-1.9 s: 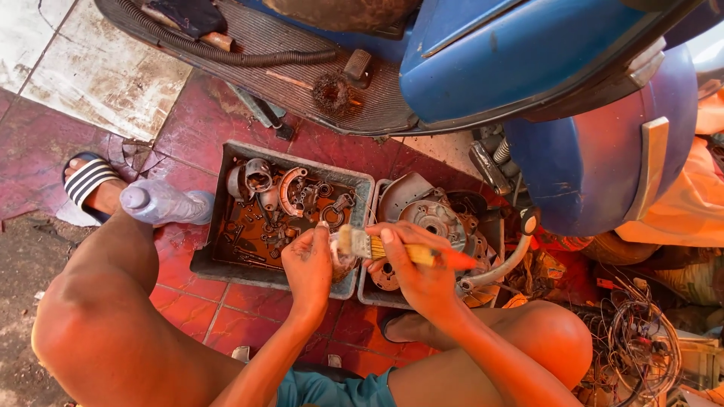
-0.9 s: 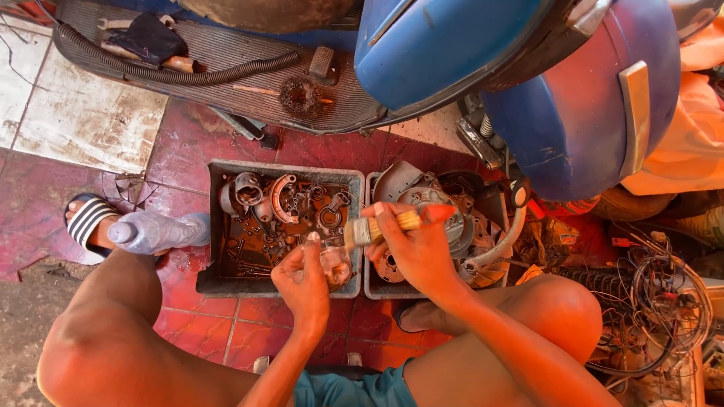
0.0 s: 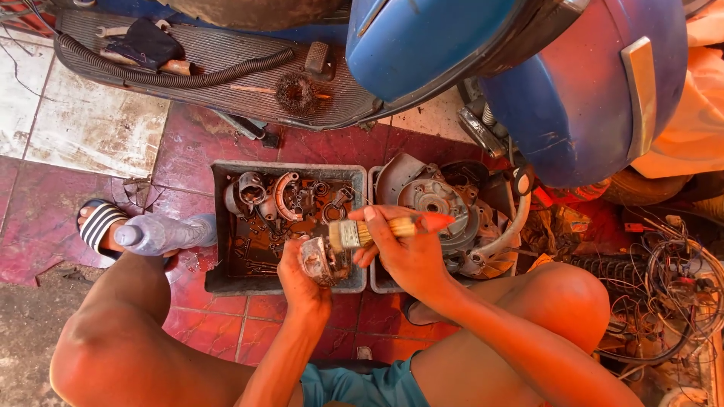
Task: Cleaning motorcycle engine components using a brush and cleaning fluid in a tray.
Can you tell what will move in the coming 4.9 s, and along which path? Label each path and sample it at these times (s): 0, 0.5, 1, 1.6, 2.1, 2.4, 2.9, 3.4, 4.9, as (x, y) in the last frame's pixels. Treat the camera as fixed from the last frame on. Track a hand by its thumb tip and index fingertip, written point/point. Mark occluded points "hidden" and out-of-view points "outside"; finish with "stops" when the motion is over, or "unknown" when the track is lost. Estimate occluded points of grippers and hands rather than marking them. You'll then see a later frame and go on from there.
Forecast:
yellow paintbrush with red tip: (385, 230) (383, 235) (382, 240) (375, 245) (383, 243) (379, 261) (378, 277) (379, 266) (376, 263)
left hand: (300, 235)/(313, 241) (305, 233)/(318, 237) (303, 233)/(319, 244) (304, 232)/(319, 242) (296, 238)/(311, 240) (294, 237)/(314, 242) (298, 229)/(323, 236) (301, 222)/(326, 232) (298, 224)/(325, 228)
right hand: (367, 213)/(349, 214) (369, 221)/(349, 228) (361, 227)/(344, 233) (356, 230)/(340, 240) (360, 225)/(340, 238) (356, 247)/(341, 257) (350, 263)/(331, 255) (352, 249)/(332, 244) (354, 248)/(336, 246)

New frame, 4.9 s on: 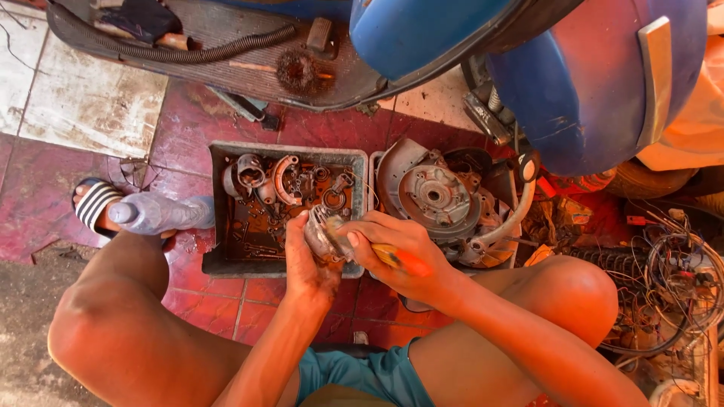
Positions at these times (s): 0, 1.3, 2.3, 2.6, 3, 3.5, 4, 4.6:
yellow paintbrush with red tip: (378, 249) (394, 239) (399, 221) (405, 218) (401, 213) (403, 204) (414, 203) (411, 208)
small silver metal engine housing: (326, 235) (327, 246) (341, 256) (339, 256) (332, 257) (331, 262) (340, 268) (341, 271)
left hand: (298, 209)/(326, 214) (293, 218)/(312, 222) (317, 222)/(344, 227) (314, 231)/(319, 245) (308, 230)/(310, 246) (315, 235)/(314, 258) (328, 248)/(334, 265) (331, 256)/(330, 272)
right hand: (355, 233)/(337, 231) (369, 218)/(349, 219) (383, 207)/(359, 215) (382, 201)/(363, 205) (387, 198)/(364, 206) (393, 188)/(373, 203) (399, 187)/(377, 197) (395, 194)/(374, 209)

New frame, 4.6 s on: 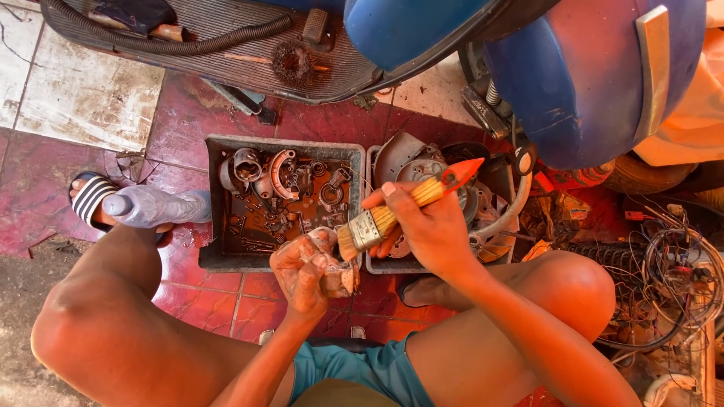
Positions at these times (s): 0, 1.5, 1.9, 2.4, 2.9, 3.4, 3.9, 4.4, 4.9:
yellow paintbrush with red tip: (407, 205) (407, 231) (402, 224) (402, 218) (400, 221) (384, 246) (393, 243) (397, 238) (406, 231)
small silver metal engine housing: (337, 268) (324, 255) (318, 253) (312, 249) (307, 244) stops
left hand: (327, 254)/(327, 269) (292, 230)/(309, 227) (286, 233)/(303, 227) (276, 233)/(293, 224) (268, 228)/(277, 240) (271, 229)/(280, 241) (263, 230)/(270, 243) stops
right hand: (391, 191)/(370, 206) (374, 212)/(354, 212) (375, 211)/(356, 218) (374, 201)/(362, 212) (379, 201)/(356, 205) (358, 224)/(340, 220) (369, 222)/(347, 220) (373, 221)/(349, 223) (379, 211)/(358, 215)

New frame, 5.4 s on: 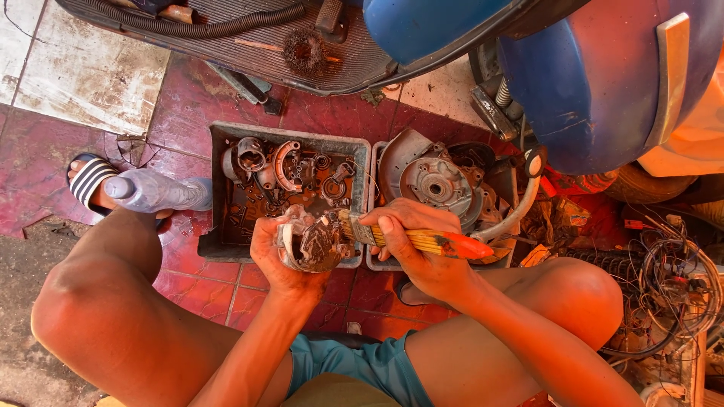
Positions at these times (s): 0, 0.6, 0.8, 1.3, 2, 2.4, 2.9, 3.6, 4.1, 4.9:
yellow paintbrush with red tip: (413, 237) (421, 238) (424, 222) (383, 276) (380, 269) (391, 252) (390, 254) (395, 245) (400, 241) (390, 237)
small silver metal engine housing: (313, 240) (317, 239) (318, 238) (313, 233) (312, 233) (312, 232) (315, 230) (330, 231) (341, 235) (346, 237)
left hand: (274, 221)/(280, 236) (283, 219)/(284, 237) (280, 214)/(286, 235) (271, 209)/(291, 221) (273, 210)/(295, 211) (275, 211)/(299, 211) (272, 207)/(298, 207) (295, 202)/(326, 206) (325, 199)/(336, 217) (320, 210)/(336, 220)
right hand: (386, 219)/(364, 220) (399, 217)/(371, 225) (396, 203)/(373, 206) (356, 258)/(342, 256) (356, 256)/(342, 253) (367, 238)/(347, 240) (366, 239)/(346, 237) (371, 226)/(354, 222) (377, 219)/(358, 216) (368, 223)/(358, 226)

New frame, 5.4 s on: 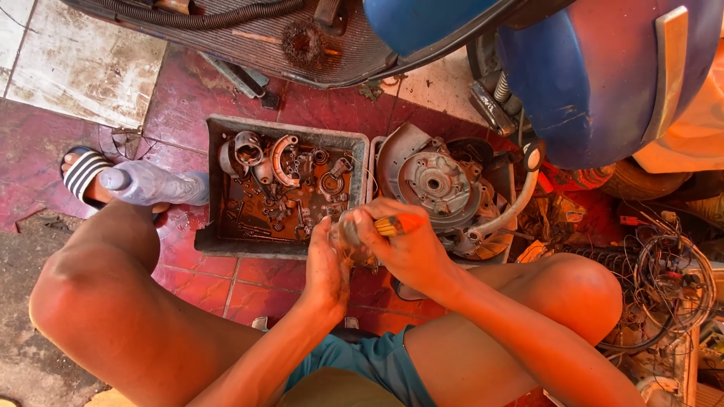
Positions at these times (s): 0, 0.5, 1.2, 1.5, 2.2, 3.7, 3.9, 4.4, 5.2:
yellow paintbrush with red tip: (384, 226) (382, 234) (375, 245) (388, 243) (387, 235) (422, 205) (417, 208) (387, 226) (391, 246)
small silver metal engine housing: (353, 240) (350, 228) (348, 224) (347, 222) (350, 226) (353, 234) (354, 235) (352, 227) (342, 213)
left hand: (324, 219)/(354, 219) (322, 216)/(345, 219) (308, 205)/(329, 208) (304, 207)/(333, 206) (310, 210)/(338, 208) (316, 208)/(334, 206) (315, 209)/(330, 206) (308, 207)/(334, 203) (286, 192)/(329, 195)
right hand: (360, 214)/(351, 223) (354, 221)/(343, 224) (352, 238)/(359, 254) (366, 231)/(351, 228) (362, 222)/(349, 221) (397, 192)/(380, 204) (388, 192)/(373, 199) (364, 213)/(348, 209) (360, 244)/(349, 245)

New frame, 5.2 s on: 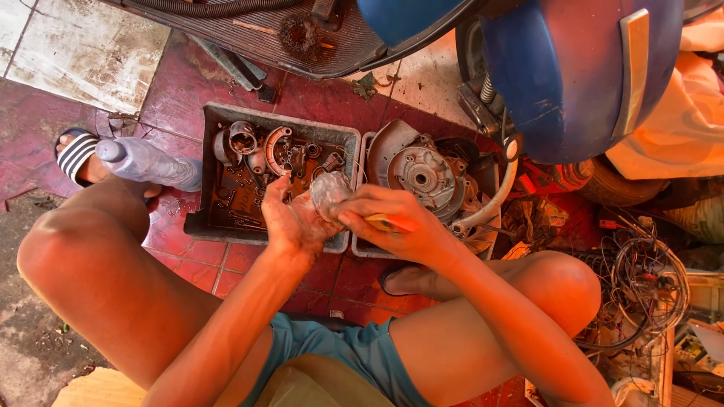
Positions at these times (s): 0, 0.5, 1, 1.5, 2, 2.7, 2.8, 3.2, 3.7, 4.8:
yellow paintbrush with red tip: (376, 222) (409, 219) (399, 244) (380, 239) (383, 229) (359, 232) (359, 232) (354, 230) (353, 235) (355, 238)
small silver metal engine housing: (331, 198) (334, 212) (333, 220) (313, 232) (309, 242) (307, 222) (309, 219) (311, 226) (315, 230) (323, 235)
left hand: (279, 174)/(321, 181) (289, 190)/(328, 191) (284, 205)/(326, 205) (267, 209)/(307, 213) (281, 220)/(311, 226) (291, 214)/(302, 216) (293, 212)/(304, 216) (290, 218)/(304, 222) (296, 218)/(311, 226) (310, 223)/(316, 230)
right hand: (346, 217)/(335, 219) (379, 210)/(368, 211) (370, 236)/(356, 233) (351, 235)/(333, 228) (348, 217)/(337, 220) (340, 217)/(330, 223) (339, 216)/(328, 219) (331, 221)/(321, 228) (329, 227)/(318, 230) (329, 227)/(320, 226)

